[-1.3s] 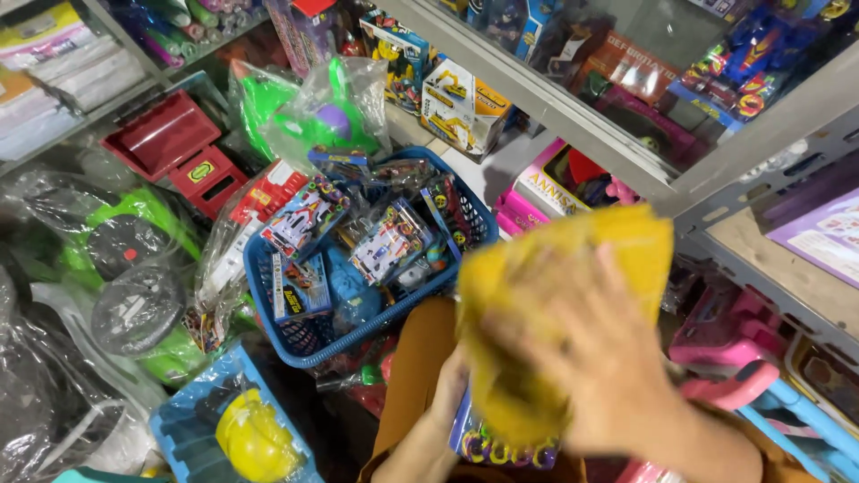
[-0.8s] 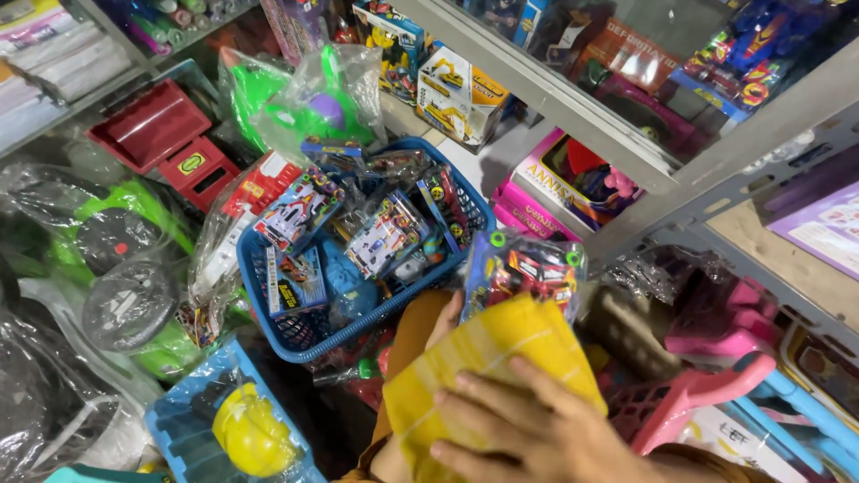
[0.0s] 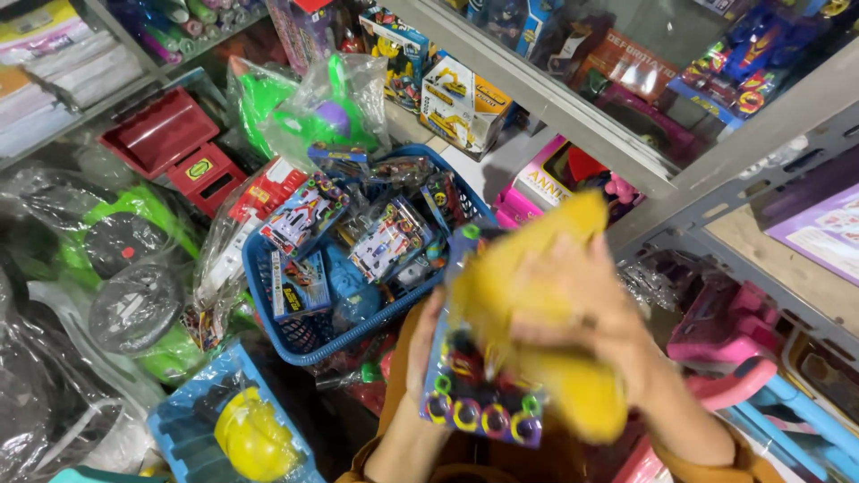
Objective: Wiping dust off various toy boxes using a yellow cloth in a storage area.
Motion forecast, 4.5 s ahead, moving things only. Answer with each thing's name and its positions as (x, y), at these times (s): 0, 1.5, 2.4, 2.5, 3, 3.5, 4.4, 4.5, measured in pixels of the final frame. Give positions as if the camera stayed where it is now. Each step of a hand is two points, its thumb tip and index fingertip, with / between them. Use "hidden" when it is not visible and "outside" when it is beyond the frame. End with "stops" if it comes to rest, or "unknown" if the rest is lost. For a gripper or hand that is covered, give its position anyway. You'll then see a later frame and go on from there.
yellow checked cloth: (544, 306) (546, 378) (579, 336) (534, 374) (570, 282) (563, 295) (538, 314) (507, 358)
blue racing car toy box: (490, 342) (457, 309) (496, 343) (485, 335) (511, 352) (515, 371) (503, 374) (521, 305)
left hand: (440, 286)/(495, 270) (409, 279)/(464, 259) (448, 295)/(503, 287) (440, 290)/(496, 281) (463, 317)/(507, 317) (482, 325)/(527, 317) (490, 314)/(507, 304) (513, 307)/(471, 306)
right hand: (542, 431)/(489, 386) (563, 482)/(498, 409) (553, 389)/(548, 372) (545, 414)/(545, 392) (550, 375)/(526, 316) (535, 382)/(500, 314) (525, 399)/(480, 329) (516, 428)/(460, 369)

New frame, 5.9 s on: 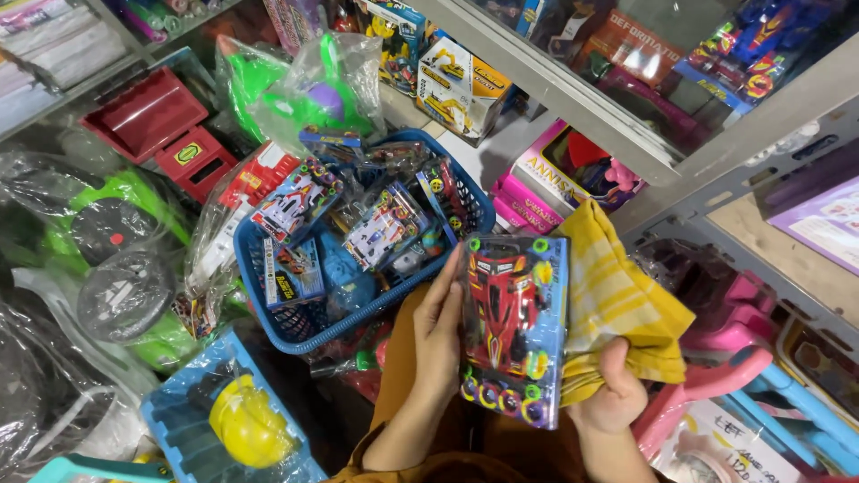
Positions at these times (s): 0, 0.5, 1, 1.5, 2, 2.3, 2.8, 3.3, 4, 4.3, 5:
yellow checked cloth: (617, 309) (619, 316) (516, 370) (533, 371) (532, 316) (556, 296) (506, 388) (516, 386) (509, 365) (529, 359) (532, 362)
blue racing car toy box: (513, 329) (480, 327) (478, 317) (495, 320) (494, 373) (498, 364) (483, 317) (491, 315) (493, 314) (480, 328) (486, 328)
left hand: (458, 288)/(459, 247) (428, 288)/(476, 274) (440, 286)/(493, 278) (448, 278)/(507, 268) (454, 291)/(507, 266) (470, 307)/(507, 293) (432, 287)/(482, 271) (444, 285)/(496, 279) (455, 298)/(498, 280) (448, 290)/(499, 274) (435, 289)/(482, 277)
right hand: (624, 343)/(611, 287) (605, 355)/(626, 308) (533, 421)/(484, 370) (532, 460)/(489, 406) (533, 427)/(461, 378) (535, 418)/(482, 341) (521, 470)/(482, 428) (507, 470)/(472, 431) (506, 432)/(454, 376) (524, 432)/(483, 376) (519, 474)/(466, 422)

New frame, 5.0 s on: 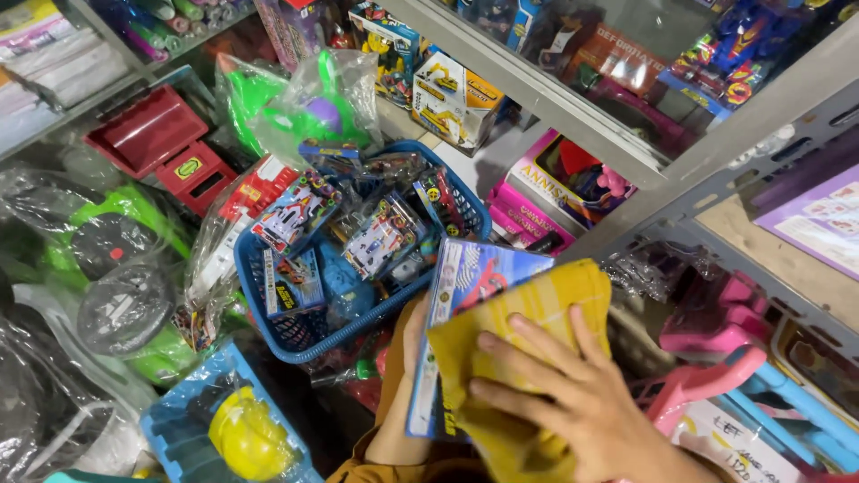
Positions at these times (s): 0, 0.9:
yellow checked cloth: (523, 362) (522, 315)
blue racing car toy box: (481, 333) (483, 379)
left hand: (430, 295)/(476, 283) (455, 305)/(496, 283)
right hand: (514, 473)/(461, 422) (516, 409)/(451, 356)

